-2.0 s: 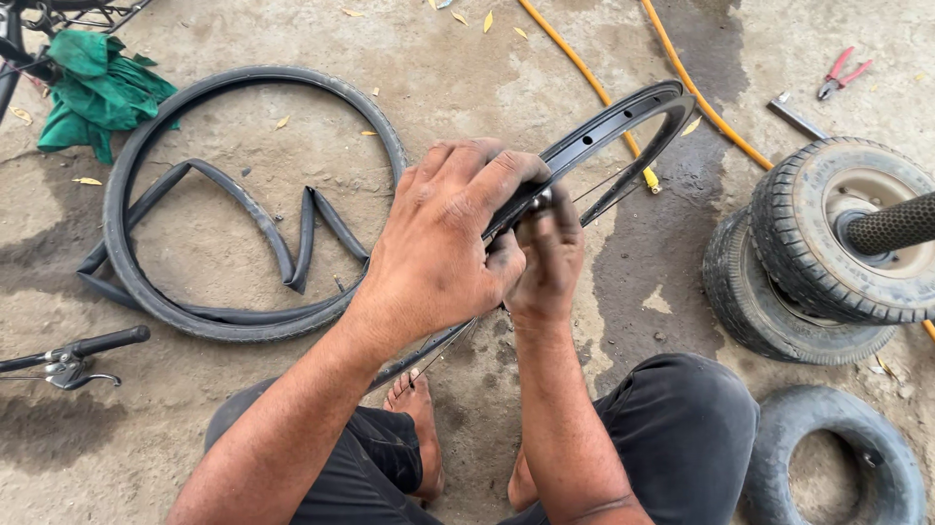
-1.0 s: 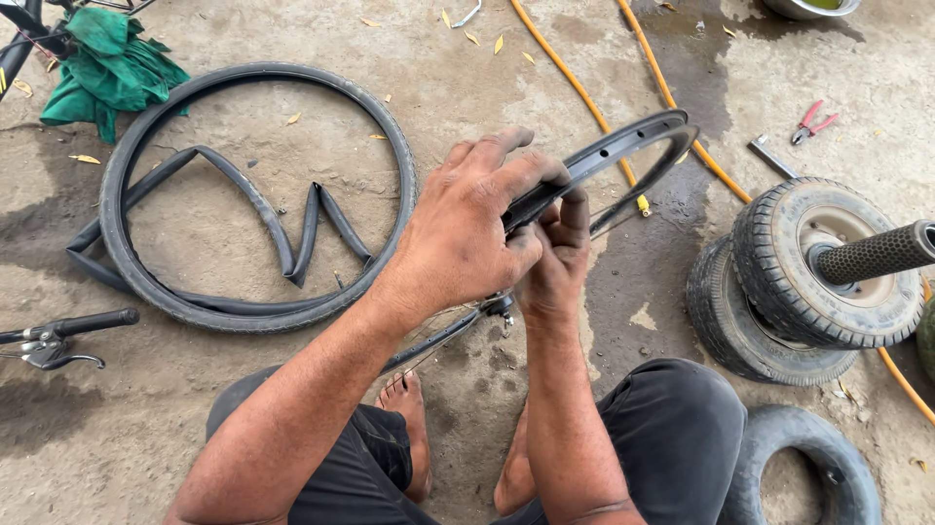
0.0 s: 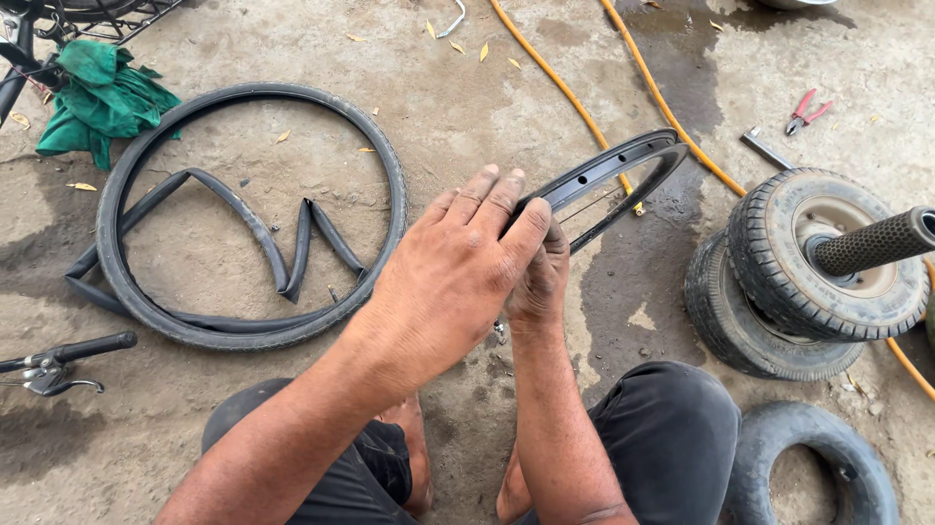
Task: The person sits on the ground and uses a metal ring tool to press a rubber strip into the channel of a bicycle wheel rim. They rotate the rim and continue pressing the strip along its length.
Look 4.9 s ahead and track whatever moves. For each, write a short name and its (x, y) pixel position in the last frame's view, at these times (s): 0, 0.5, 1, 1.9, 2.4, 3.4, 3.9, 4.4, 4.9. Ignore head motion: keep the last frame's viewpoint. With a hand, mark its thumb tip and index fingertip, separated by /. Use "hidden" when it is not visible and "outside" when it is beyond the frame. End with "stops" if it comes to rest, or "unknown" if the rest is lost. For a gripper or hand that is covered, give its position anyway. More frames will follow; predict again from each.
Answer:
black spoked bicycle wheel rim: (523, 248) (509, 253) (493, 253) (495, 247) (504, 252) stops
left hand: (502, 257)/(538, 198) (512, 257)/(541, 202) (512, 249)/(540, 214) (517, 257)/(532, 200) (527, 262)/(543, 203) stops
right hand: (535, 241)/(522, 213) (540, 228)/(538, 199) (522, 247)/(532, 204) (517, 252)/(523, 202) (551, 225)/(545, 207) (534, 245)/(533, 205) (561, 229)/(539, 205) (554, 224)/(545, 201) (545, 240)/(542, 203)

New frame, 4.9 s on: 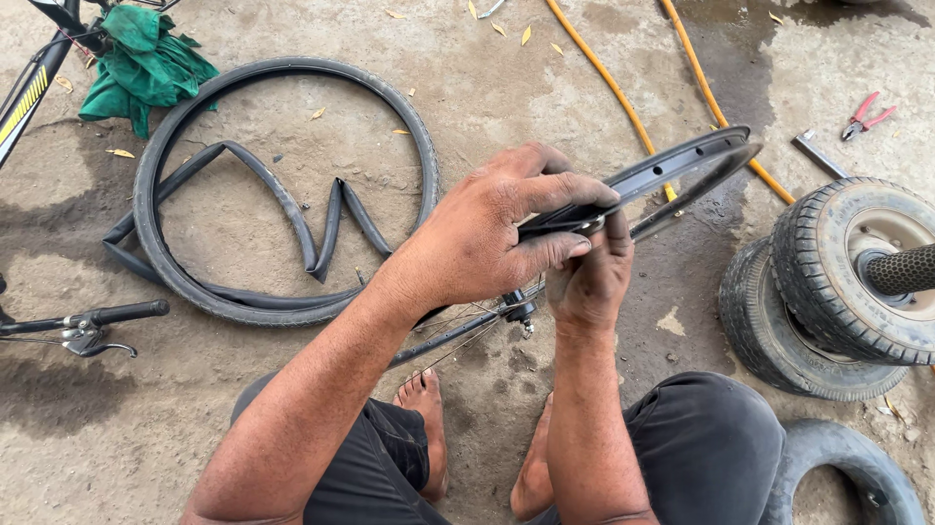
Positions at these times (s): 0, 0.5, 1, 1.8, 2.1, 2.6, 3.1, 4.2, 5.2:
black spoked bicycle wheel rim: (561, 239) (555, 238) (547, 235) (547, 229) (552, 231) (552, 233) (557, 236) (550, 238) (533, 241)
small metal ring tool: (589, 227) (591, 218) (592, 219) (576, 201) (572, 210) (581, 215) (585, 219) (601, 211) (703, 209)
left hand: (579, 254)/(608, 195) (581, 250)/(606, 193) (584, 249)/(604, 188) (561, 228)/(582, 170) (564, 238)/(585, 176) (568, 246)/(591, 184) (569, 248)/(593, 187) (575, 240)/(594, 187) (550, 206)/(549, 149)
right hand: (594, 231)/(593, 191) (581, 241)/(597, 183) (611, 218)/(593, 192) (590, 221)/(585, 196) (576, 224)/(578, 186) (604, 214)/(586, 196) (592, 215)/(590, 187) (583, 219)/(585, 202) (691, 211)/(675, 189)

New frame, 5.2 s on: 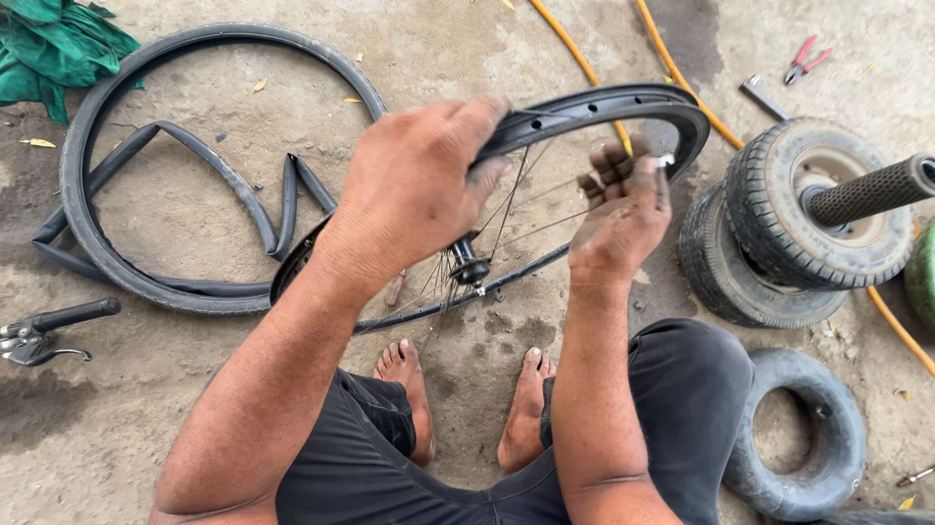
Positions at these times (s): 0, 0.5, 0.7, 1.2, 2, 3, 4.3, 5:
small metal ring tool: (662, 162) (545, 171) (521, 170) (520, 174) (524, 163) (532, 165) (541, 164) (539, 170)
left hand: (508, 169)/(503, 107) (487, 152)/(512, 79) (492, 152)/(518, 80) (498, 160)/(523, 84) (502, 162)/(526, 87) (511, 170)/(533, 96) (507, 164)/(536, 96) (516, 180)/(543, 104)
right hand: (651, 164)/(634, 143) (516, 180)/(533, 177) (500, 182)/(510, 173) (496, 180)/(542, 171) (525, 185)/(531, 162) (539, 186)/(538, 179) (549, 182)/(556, 166) (566, 172)/(549, 148)

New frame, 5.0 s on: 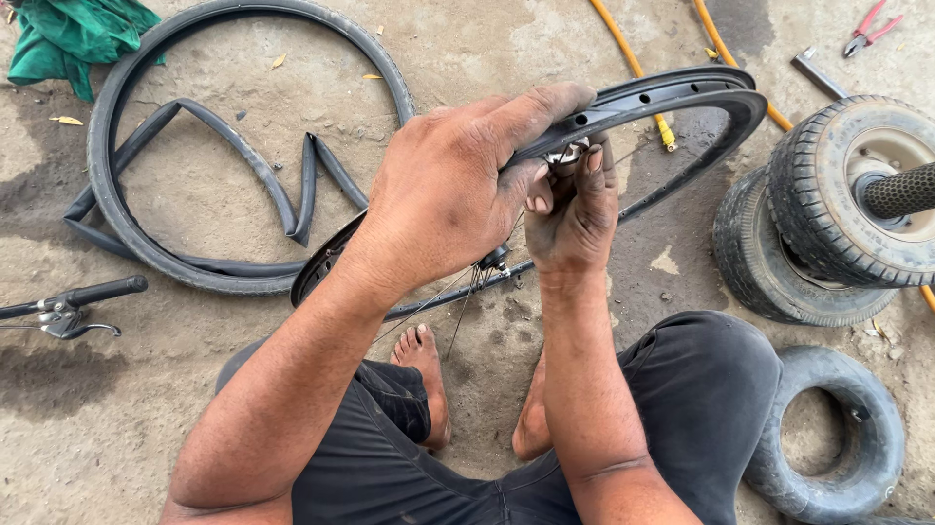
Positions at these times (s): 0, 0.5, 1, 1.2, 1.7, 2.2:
small metal ring tool: (567, 153) (549, 153) (568, 177) stops
left hand: (541, 168)/(577, 81) (529, 170)/(567, 83) (549, 200)/(594, 110) (544, 193)/(587, 104) (541, 186)/(581, 99) (541, 191)/(593, 106)
right hand: (597, 156)/(579, 129) (534, 173)/(568, 126) (562, 185)/(584, 151) (550, 177)/(579, 141) (587, 164)/(591, 149) (607, 168)/(558, 173)

